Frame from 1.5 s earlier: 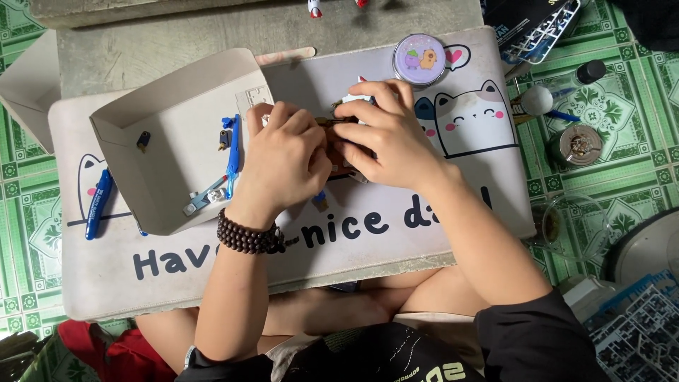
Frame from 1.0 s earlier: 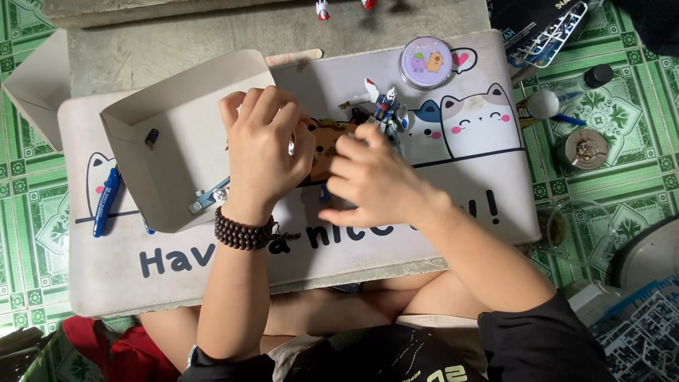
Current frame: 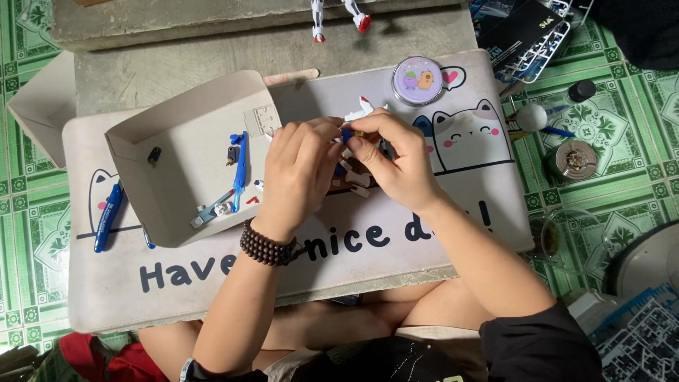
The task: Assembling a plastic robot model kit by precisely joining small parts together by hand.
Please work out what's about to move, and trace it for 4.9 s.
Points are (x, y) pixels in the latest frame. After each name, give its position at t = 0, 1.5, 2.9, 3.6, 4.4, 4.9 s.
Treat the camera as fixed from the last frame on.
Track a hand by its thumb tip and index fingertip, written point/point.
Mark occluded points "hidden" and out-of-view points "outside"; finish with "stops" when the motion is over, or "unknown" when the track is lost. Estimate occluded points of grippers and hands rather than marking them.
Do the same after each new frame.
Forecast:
left hand: (344, 138)/(343, 131) (340, 134)/(337, 122) (337, 137)/(343, 154) (342, 134)/(340, 153) (344, 134)/(335, 150) (322, 131)/(330, 169)
right hand: (347, 137)/(345, 132) (343, 135)/(340, 134) (355, 145)/(349, 162) (354, 138)/(358, 164) (341, 142)/(349, 161) (364, 131)/(351, 116)

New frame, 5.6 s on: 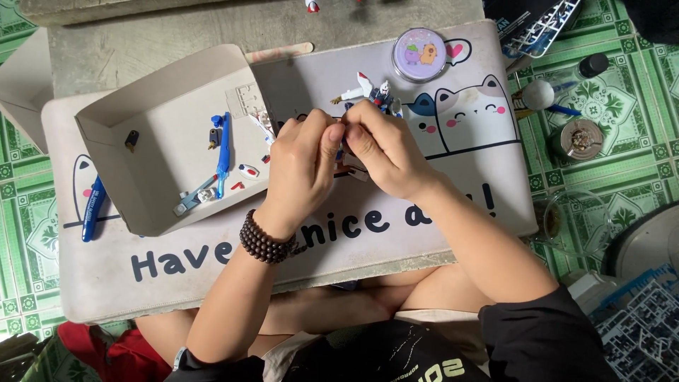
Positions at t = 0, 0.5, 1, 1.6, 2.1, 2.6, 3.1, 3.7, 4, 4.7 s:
small blue armor piece: (340, 129) (346, 131) (346, 130) hidden hidden (336, 127) (319, 130) (323, 158) (323, 158) hidden
small gold frame piece: (342, 120) (338, 118) hidden hidden hidden (343, 119) (325, 116) stops
left hand: (340, 124)/(340, 139) (337, 127)/(343, 140) (336, 119)/(340, 139) (340, 120)/(332, 137) (339, 118)/(330, 136) (320, 115)/(327, 138) (323, 127)/(308, 122) (376, 323)/(361, 289) (378, 305)/(361, 281) (321, 135)/(324, 124)
right hand: (353, 128)/(341, 142) (355, 121)/(352, 153) (356, 119)/(349, 140) (353, 123)/(347, 145) (352, 126)/(337, 145) (362, 112)/(355, 125) (346, 145)/(349, 139) (337, 143)/(333, 129) (337, 142)/(334, 132) (365, 111)/(359, 114)

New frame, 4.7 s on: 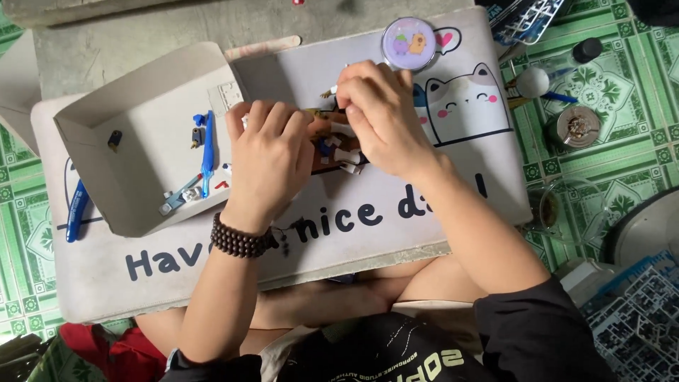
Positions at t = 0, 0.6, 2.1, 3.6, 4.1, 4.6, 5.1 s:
white and blue robot torso: (360, 75) (360, 75) (360, 75) (360, 75) (360, 75) (360, 75) (367, 98)
left hand: (306, 130)/(308, 118) (355, 156)/(352, 137) (353, 166)/(351, 147) (329, 134)/(322, 124) (332, 133)/(326, 129) (335, 141)/(338, 124) (355, 150)/(347, 121)
right hand: (349, 104)/(343, 107) (350, 109)/(347, 109) (352, 110)/(343, 111) (333, 132)/(330, 132) (335, 129)/(331, 131) (357, 114)/(348, 115) (351, 105)/(351, 69)

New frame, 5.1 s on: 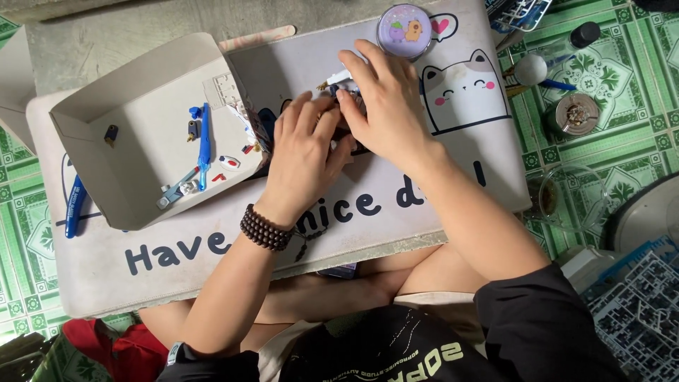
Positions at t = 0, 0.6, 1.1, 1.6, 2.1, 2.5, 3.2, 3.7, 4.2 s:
white and blue robot torso: (359, 85) (355, 81) (354, 88) (347, 101) (345, 105) (414, 60) (333, 81) stops
white and gold robot arm: (334, 80) (332, 88) (328, 90) (322, 104) (320, 109) (301, 102) (323, 100) (323, 116) (324, 110)
left hand: (348, 139)/(339, 108) (344, 132)/(331, 98) (326, 138)/(322, 93) (331, 112)/(325, 87) (332, 111)/(325, 100) (314, 108)/(311, 115) (325, 119)/(317, 99) (339, 121)/(335, 101) (323, 119)/(323, 108)
right hand: (343, 92)/(342, 55) (353, 88)/(341, 52) (350, 78)/(344, 57) (337, 102)/(326, 75) (337, 102)/(331, 93) (409, 36)/(404, 23) (327, 104)/(325, 90) (327, 112)/(333, 110) (343, 87)/(335, 88)

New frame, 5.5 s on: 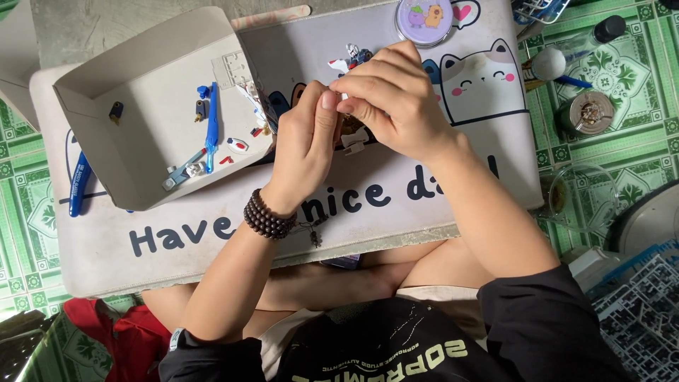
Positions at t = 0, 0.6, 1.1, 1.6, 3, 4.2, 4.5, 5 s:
white and gold robot arm: (343, 97) (343, 100) (358, 83) (353, 86) (348, 82) (398, 44) (359, 64) (350, 66)
left hand: (331, 97)/(338, 112) (329, 103)/(343, 121) (355, 301)/(361, 273) (350, 271)/(331, 257) (365, 262)/(345, 248) (318, 82)/(323, 113) (351, 91)/(357, 79) (330, 81)/(338, 71)
right hand: (332, 103)/(334, 89) (340, 105)/(339, 99) (363, 73)/(357, 70) (356, 79)/(352, 76) (349, 79)/(347, 77) (395, 50)/(392, 44) (370, 59)/(358, 57) (365, 59)/(361, 55)

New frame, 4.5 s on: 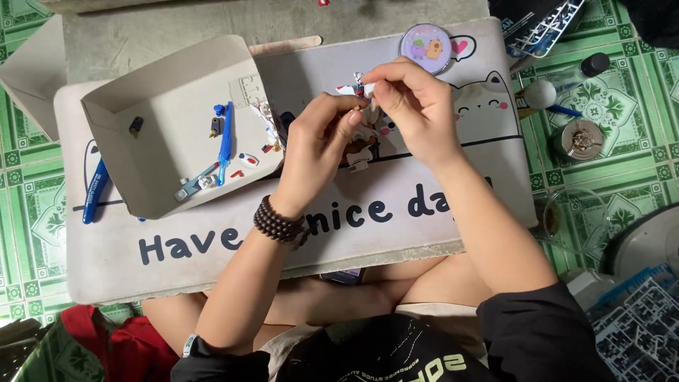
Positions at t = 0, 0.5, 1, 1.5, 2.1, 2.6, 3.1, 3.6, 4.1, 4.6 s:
white and blue robot torso: (360, 89) (360, 89) (360, 89) (360, 89) (360, 89) (360, 89) (360, 89) (383, 79) (337, 77) (341, 78)
white and gold robot arm: (367, 91) (359, 93) (358, 96) (352, 96) (361, 100) (354, 106) (339, 99) hidden hidden hidden
left hand: (359, 115)/(365, 104) (340, 105)/(348, 96) (339, 111)/(344, 100) (323, 125)/(346, 111) (349, 111)/(355, 101) (336, 101)/(352, 124) (338, 105)/(337, 98) (333, 118)/(345, 97) (347, 102)/(323, 56) (347, 101)/(331, 57)
right hand: (377, 87)/(367, 85) (373, 87)/(369, 83) (370, 92)/(366, 88) (359, 107)/(355, 108) (365, 101)/(365, 87) (354, 107)/(355, 107) (368, 102)/(373, 89) (381, 104)/(386, 58) (360, 106)/(356, 86) (376, 96)/(364, 83)

